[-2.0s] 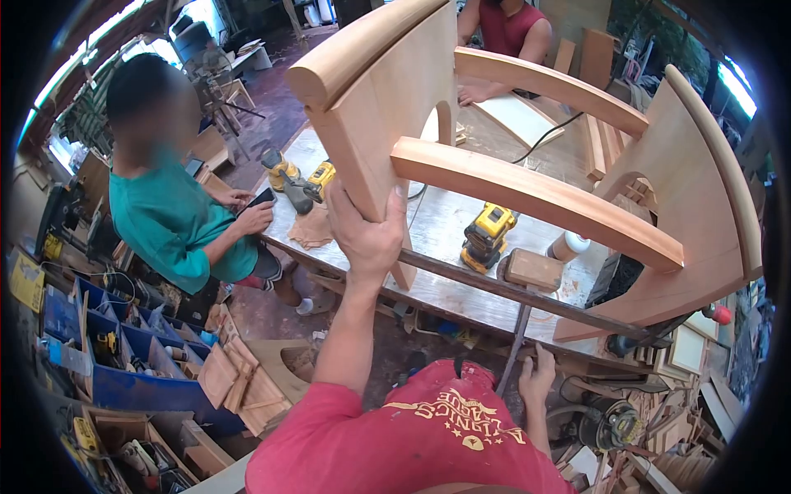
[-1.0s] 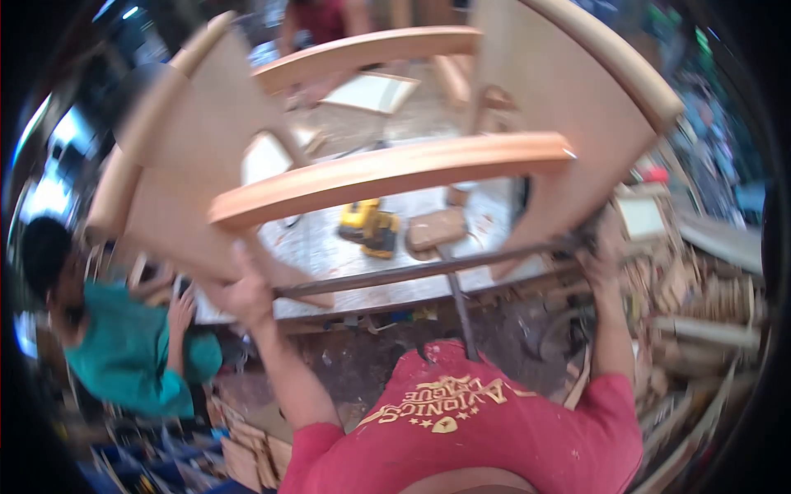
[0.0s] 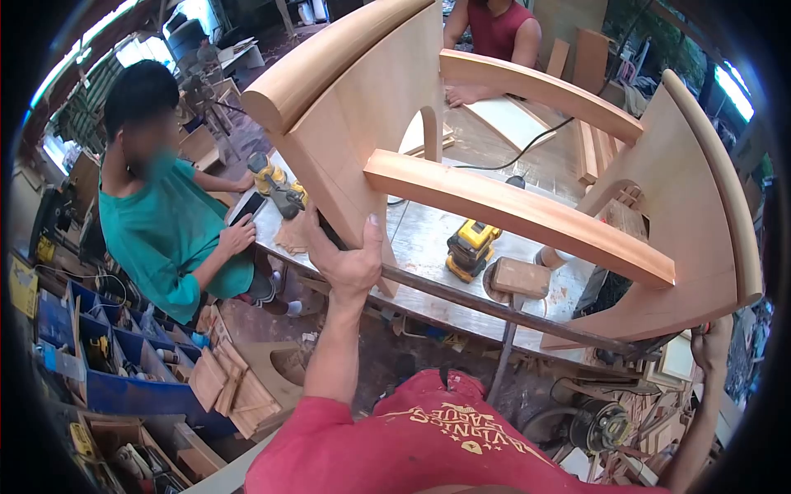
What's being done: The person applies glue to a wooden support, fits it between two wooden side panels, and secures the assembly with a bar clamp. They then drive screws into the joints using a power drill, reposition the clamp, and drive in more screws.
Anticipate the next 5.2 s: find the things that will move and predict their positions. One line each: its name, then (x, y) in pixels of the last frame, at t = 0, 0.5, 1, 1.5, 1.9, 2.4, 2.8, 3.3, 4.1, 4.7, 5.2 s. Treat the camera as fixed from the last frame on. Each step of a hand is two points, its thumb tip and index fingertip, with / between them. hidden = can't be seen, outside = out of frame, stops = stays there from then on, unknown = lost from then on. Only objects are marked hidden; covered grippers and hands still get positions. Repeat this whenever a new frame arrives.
long bar clamp with red handle: (507, 314) (504, 313) (509, 314) (507, 314) (528, 322) (521, 315) (530, 320) (544, 323) stops
grey cordless impact driver: hidden hidden hidden hidden hidden (621, 355) (621, 355) (621, 355) (639, 327) (657, 388) (686, 373)
left hand: (373, 220)/(316, 198) (367, 221)/(310, 195) (367, 220)/(311, 198) (365, 220)/(307, 198) (371, 217)/(315, 198) (376, 234)/(319, 209) (369, 262)/(325, 236) (403, 328)/(392, 304) (599, 386)/(601, 377) (618, 317)/(620, 312) (670, 303)/(674, 299)
right hand: (697, 314)/(703, 309) (700, 317)/(711, 306) (705, 313)/(713, 305) (699, 319)/(706, 309) (700, 314)/(706, 320) (699, 323)/(711, 310) (620, 376)/(657, 345) (556, 395)/(566, 389) (625, 331)/(630, 330) (639, 384)/(638, 381) (670, 382)/(670, 367)

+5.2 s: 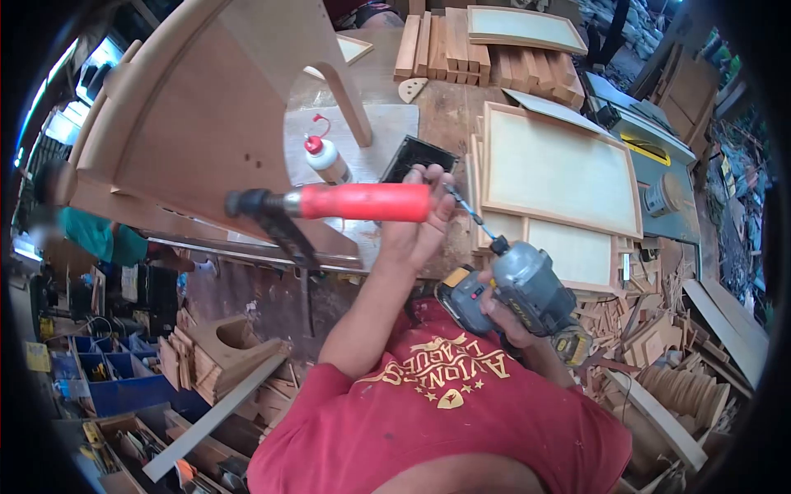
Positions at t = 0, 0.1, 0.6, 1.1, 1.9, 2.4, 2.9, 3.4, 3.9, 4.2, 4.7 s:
grey cordless impact driver: (519, 290) (535, 280) (565, 251) (550, 242) (527, 208) (460, 173) (434, 163) (436, 152) (417, 160) (410, 156) (410, 158)
black screw: hidden (439, 174) (442, 145) (400, 144) (336, 130) (276, 153) (263, 151) (270, 142) (251, 157) stops
left hand: (411, 177)/(421, 168) (417, 170)/(429, 162) (437, 150)/(446, 137) (409, 153)/(409, 140) (377, 157)/(378, 121) (328, 169)/(289, 149) (328, 173)/(309, 149) (422, 264)/(411, 241) (38, 197)/(65, 124) (72, 151)/(113, 69) (72, 159)/(109, 88)
right hand: (487, 303)/(488, 278) (500, 294)/(500, 268) (534, 273)/(519, 247) (518, 273)/(502, 243) (489, 250)/(471, 205) (450, 231)/(438, 195) (432, 218)/(420, 187) (437, 212)/(411, 173) (425, 204)/(410, 181) (424, 204)/(402, 171) (414, 194)/(389, 167)

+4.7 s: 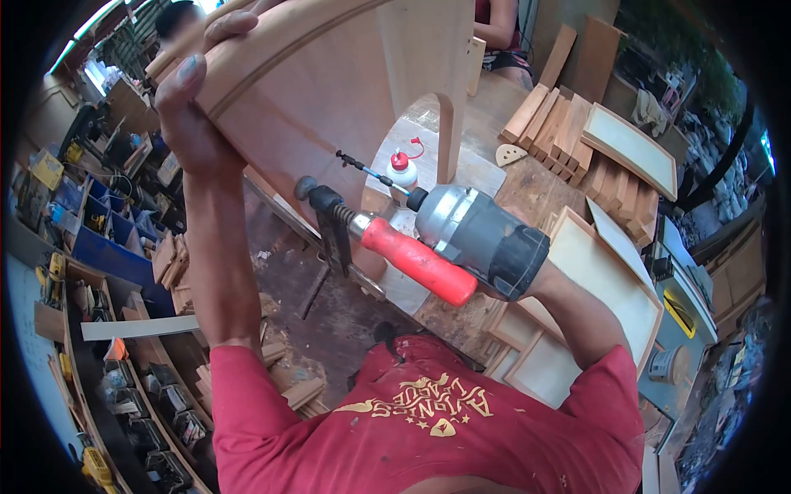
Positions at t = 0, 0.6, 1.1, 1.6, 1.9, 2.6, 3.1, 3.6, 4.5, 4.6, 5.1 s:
grey cordless impact driver: (480, 240) (473, 229) (471, 224) (470, 224) (464, 223) (653, 288) (618, 325) (572, 320) (548, 309) (543, 307) (501, 280)
black screw: hidden hidden hidden hidden hidden hidden hidden (465, 212) (429, 204) (430, 204) (369, 178)
left hand: (179, 68)/(247, 18) (171, 73)/(235, 26) (175, 72)/(234, 29) (173, 73)/(237, 28) (172, 69)/(238, 18) (440, 277)/(436, 270) (458, 254)/(452, 252) (454, 215)/(459, 207) (431, 210)/(422, 179) (428, 210)/(419, 180) (391, 209)/(389, 182)
right hand: (465, 269)/(458, 237) (456, 261)/(444, 218) (453, 258)/(443, 227) (436, 258)/(423, 220) (434, 269)/(423, 227) (639, 302)/(651, 229) (585, 340)/(598, 289) (542, 341)/(548, 295) (511, 334)/(510, 305) (508, 330)/(506, 303) (470, 308)/(477, 289)

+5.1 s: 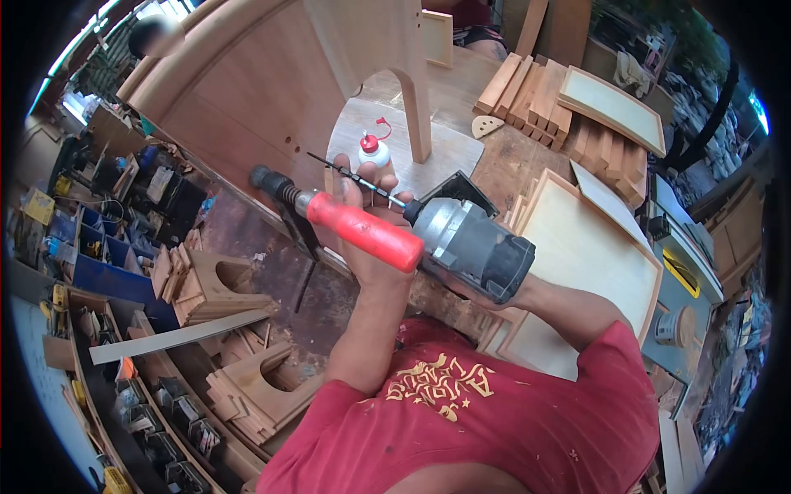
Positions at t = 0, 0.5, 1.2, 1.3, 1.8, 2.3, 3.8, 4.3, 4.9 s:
grey cordless impact driver: (472, 247) (466, 242) (455, 234) (451, 233) (447, 226) (447, 225) (424, 203) (422, 201) (417, 199)
black screw: (320, 159) (309, 157) (309, 155) (309, 156) (307, 152) (306, 154) (306, 151) hidden hidden
left hand: (343, 186)/(341, 160) (333, 185)/(330, 158) (330, 179)/(330, 155) (326, 178)/(328, 155) (378, 312)/(390, 283) (132, 66)/(181, 2) (146, 91)/(165, 53) (141, 89)/(162, 52) (148, 75)/(170, 42)
right hand: (443, 279)/(447, 258) (435, 276)/(438, 255) (432, 275)/(432, 253) (430, 274)/(431, 252) (435, 268)/(434, 233) (424, 267)/(419, 238) (407, 232)/(393, 205) (399, 250)/(388, 213) (395, 248)/(385, 209)

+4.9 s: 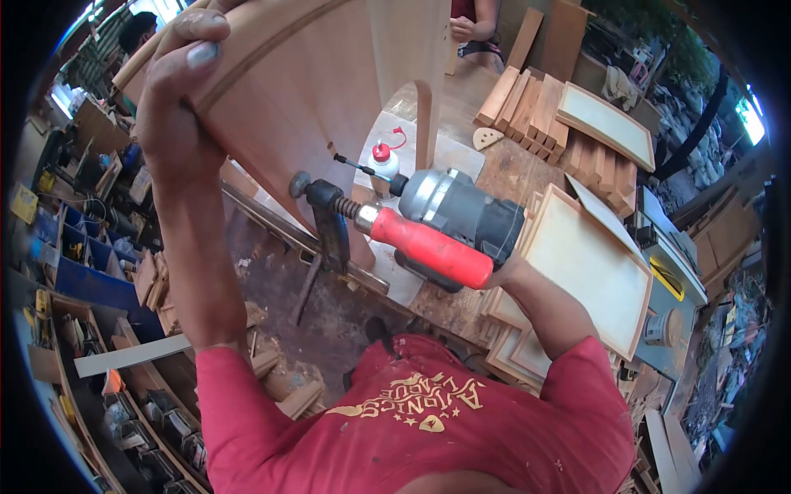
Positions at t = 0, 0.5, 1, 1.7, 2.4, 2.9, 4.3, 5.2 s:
grey cordless impact driver: (459, 216) (454, 216) (557, 239) (666, 333) (610, 387) (504, 409) (303, 402) (178, 249)
black screw: hidden hidden hidden hidden hidden hidden (264, 344) (140, 234)
left hand: (197, 39)/(234, 3) (190, 56)/(216, 26) (151, 251)/(154, 188) (450, 233)/(444, 230) (447, 235)/(445, 232) (423, 261)/(423, 249) (273, 351)/(275, 347) (135, 247)/(136, 240)
right hand: (434, 264)/(427, 225) (430, 263)/(424, 221) (525, 271)/(520, 217) (651, 353)/(674, 290) (580, 408)/(612, 350) (477, 414)/(503, 375) (296, 419)/(288, 403) (171, 266)/(168, 254)

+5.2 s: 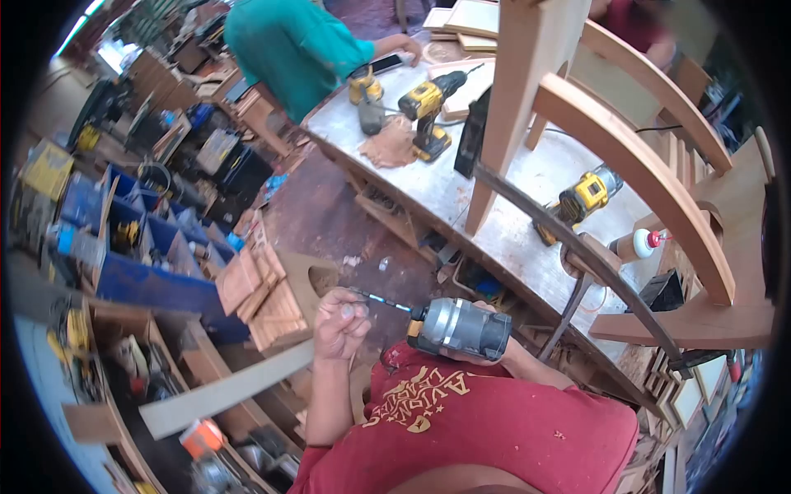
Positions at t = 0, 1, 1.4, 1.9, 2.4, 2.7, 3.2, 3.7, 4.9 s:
grey cordless impact driver: (461, 329) (373, 221) (375, 249) (387, 266) (391, 270) (381, 258) (360, 225) (358, 198) (370, 83)
yellow and black cordless drill: (428, 109) (428, 109) (428, 109) (428, 109) (428, 109) (428, 109) (451, 100) (450, 84) (450, 84)
black screw: (358, 293) (359, 108) (371, 127) (385, 143) (468, 165) (476, 164) (457, 143) (467, 120) (437, 50)
left hand: (347, 316)/(348, 302) (358, 92)/(367, 96) (369, 109)/(381, 116) (386, 128)/(398, 140) (442, 190)/(452, 178) (418, 178)/(427, 154) (441, 123)/(445, 120) (406, 118)/(421, 93) (366, 69)/(410, 98)
right hand: (442, 353)/(438, 335) (350, 217)/(369, 196) (364, 234)/(381, 218) (375, 249)/(389, 236) (382, 248)/(403, 240) (377, 230)/(405, 234) (363, 205)/(392, 210) (363, 182)/(400, 183) (343, 94)/(396, 68)

